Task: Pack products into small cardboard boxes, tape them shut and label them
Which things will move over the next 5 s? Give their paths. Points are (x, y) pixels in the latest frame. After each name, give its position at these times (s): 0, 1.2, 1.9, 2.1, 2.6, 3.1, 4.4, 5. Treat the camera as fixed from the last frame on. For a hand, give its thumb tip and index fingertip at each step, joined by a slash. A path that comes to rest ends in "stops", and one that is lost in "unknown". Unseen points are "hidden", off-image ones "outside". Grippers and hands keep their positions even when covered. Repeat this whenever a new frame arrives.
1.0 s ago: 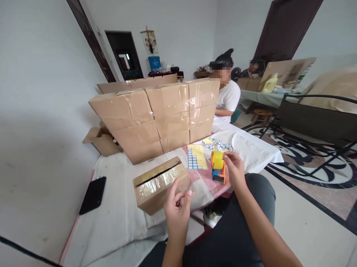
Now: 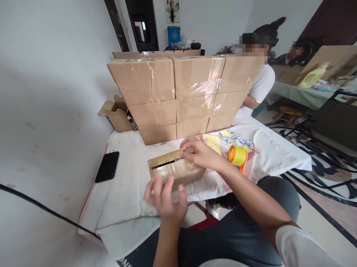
yellow sheet of blue-edged labels: (213, 143) (213, 143) (218, 162) (220, 170) (229, 150) (242, 143) (230, 139) (224, 150)
left hand: (179, 183)/(172, 176) (220, 174)/(224, 166) (232, 189)/(230, 178) (231, 191)/(232, 184) (228, 164)/(229, 160) (236, 161)/(236, 153) (233, 160)/(229, 160) (229, 160)/(225, 159)
right hand: (182, 153)/(183, 157) (214, 148)/(217, 143) (222, 149)/(223, 146) (225, 150)/(223, 147) (235, 158)/(241, 165) (243, 155)/(240, 159) (235, 159)/(229, 158) (232, 158)/(229, 155)

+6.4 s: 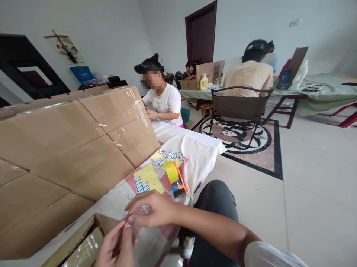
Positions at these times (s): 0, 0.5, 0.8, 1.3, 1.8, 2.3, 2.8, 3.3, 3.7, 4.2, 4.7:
small taped cardboard box: (84, 245) (84, 245) (84, 245) (88, 260) (104, 233) (105, 229) (104, 231) (104, 233) (102, 235) (100, 238) (100, 238)
small white label sticker: (128, 220) (121, 224) (120, 221) (124, 226) (120, 234) (119, 231) (119, 233) (120, 232) stops
right hand: (127, 220)/(129, 219) (122, 235)/(119, 219) (121, 224)/(122, 218) (129, 218)/(126, 226) (124, 230)/(123, 232) (123, 225)/(122, 229) (123, 228)/(122, 232) (123, 227)/(123, 230) (122, 231)/(123, 229) (125, 236)/(126, 235) (126, 261)/(116, 237)

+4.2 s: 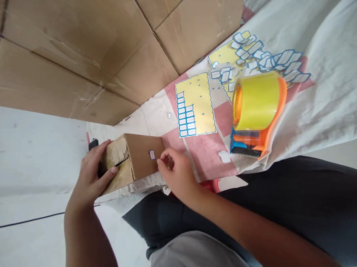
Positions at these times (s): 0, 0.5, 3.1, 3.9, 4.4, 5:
small taped cardboard box: (129, 159) (130, 159) outside outside stops
small white label sticker: (152, 154) (151, 153) hidden outside stops
small cardboard box with notched flaps: hidden hidden hidden (67, 84) (59, 113) (43, 173)
white snack pouch with brown squares: hidden hidden hidden (75, 99) (75, 127) (75, 189)
left hand: (115, 164)/(109, 141) (116, 164)/(110, 140) (42, 193)/(52, 189) (71, 95)/(53, 87) (66, 91)/(66, 92) (58, 201)/(53, 207)
right hand: (159, 161)/(160, 160) (159, 179)/(150, 157) unknown

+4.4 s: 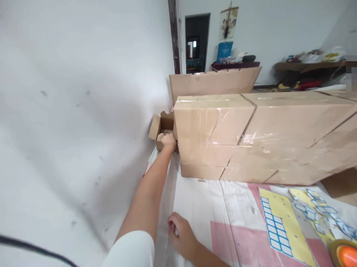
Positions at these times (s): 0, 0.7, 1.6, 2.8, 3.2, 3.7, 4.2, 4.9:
small cardboard box with notched flaps: (175, 157) (164, 217) (213, 237) (209, 236) (209, 238) (214, 238) (215, 233) (218, 232)
white snack pouch with brown squares: (174, 170) (178, 264) (265, 261) (206, 239) (204, 240) (213, 238) (217, 234) (216, 224)
left hand: (175, 140)/(172, 139) outside outside outside outside outside outside outside/(167, 247)
right hand: (171, 232)/(169, 229) (204, 252)/(202, 217) (306, 266)/(290, 264) (217, 247)/(211, 242) (210, 242)/(212, 255) (212, 247)/(210, 246) (211, 239)/(214, 254) (302, 246)/(298, 260)

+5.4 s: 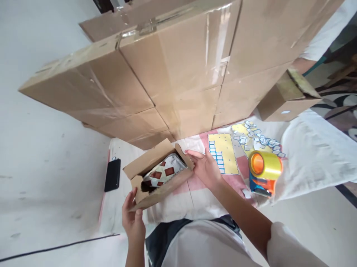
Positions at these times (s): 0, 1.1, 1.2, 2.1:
small cardboard box with notched flaps: (160, 176) (158, 178) (155, 178) (163, 192)
left hand: (141, 205)/(131, 193) (154, 202)/(146, 189) (149, 206)/(147, 197) (138, 196)/(131, 181)
right hand: (207, 145)/(189, 152) (186, 169)/(182, 156) (188, 167)/(184, 153) (184, 170)/(180, 162)

